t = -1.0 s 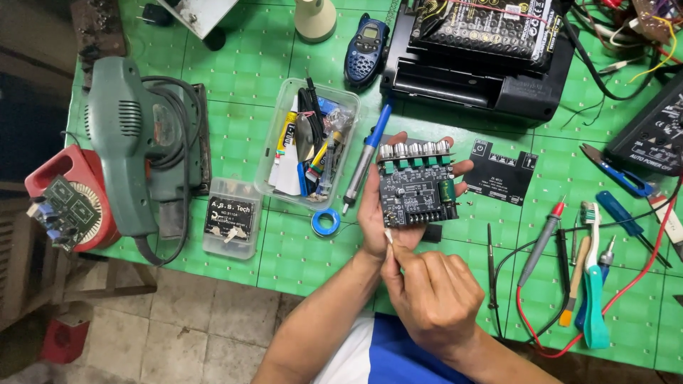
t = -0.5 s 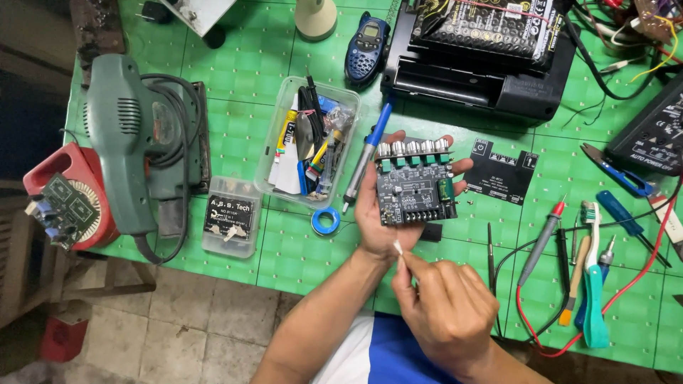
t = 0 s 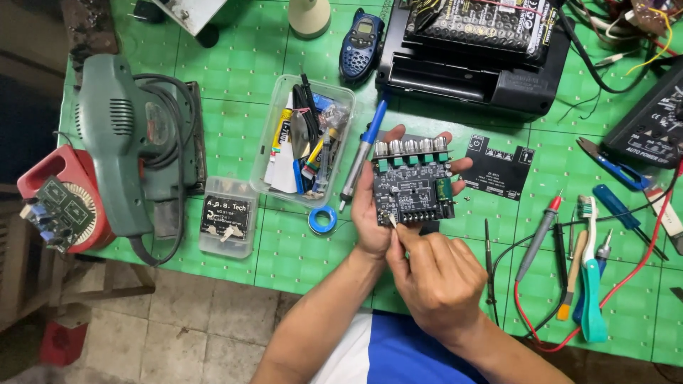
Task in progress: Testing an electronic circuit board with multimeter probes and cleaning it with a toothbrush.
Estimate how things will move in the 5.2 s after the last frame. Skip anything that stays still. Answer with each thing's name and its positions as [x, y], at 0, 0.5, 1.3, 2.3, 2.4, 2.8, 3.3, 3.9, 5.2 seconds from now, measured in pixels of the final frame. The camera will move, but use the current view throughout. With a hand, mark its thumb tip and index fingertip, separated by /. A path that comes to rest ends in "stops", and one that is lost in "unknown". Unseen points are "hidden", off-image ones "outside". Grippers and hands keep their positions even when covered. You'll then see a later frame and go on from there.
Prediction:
black circuit board with silver knobs: [413, 186] [413, 185] [411, 185] [413, 186] [415, 187] [422, 191] [421, 191] [428, 191] [431, 193]
white cotton swab: [395, 223] [393, 220] [393, 235] [396, 240] [404, 236] [404, 221] [400, 217] [416, 214] [422, 216]
left hand: [370, 163]/[403, 131] [369, 163]/[403, 131] [371, 163]/[405, 130] [370, 163]/[404, 131] [373, 163]/[408, 133] [381, 166]/[418, 136] [383, 167]/[421, 137] [388, 166]/[425, 139] [393, 166]/[431, 140]
right hand: [394, 231]/[400, 230] [392, 231]/[399, 226] [392, 243]/[402, 241] [395, 247]/[404, 249] [405, 246]/[410, 238] [416, 224]/[417, 216] [409, 221]/[413, 214] [425, 214]/[427, 212] [434, 218]/[434, 214]

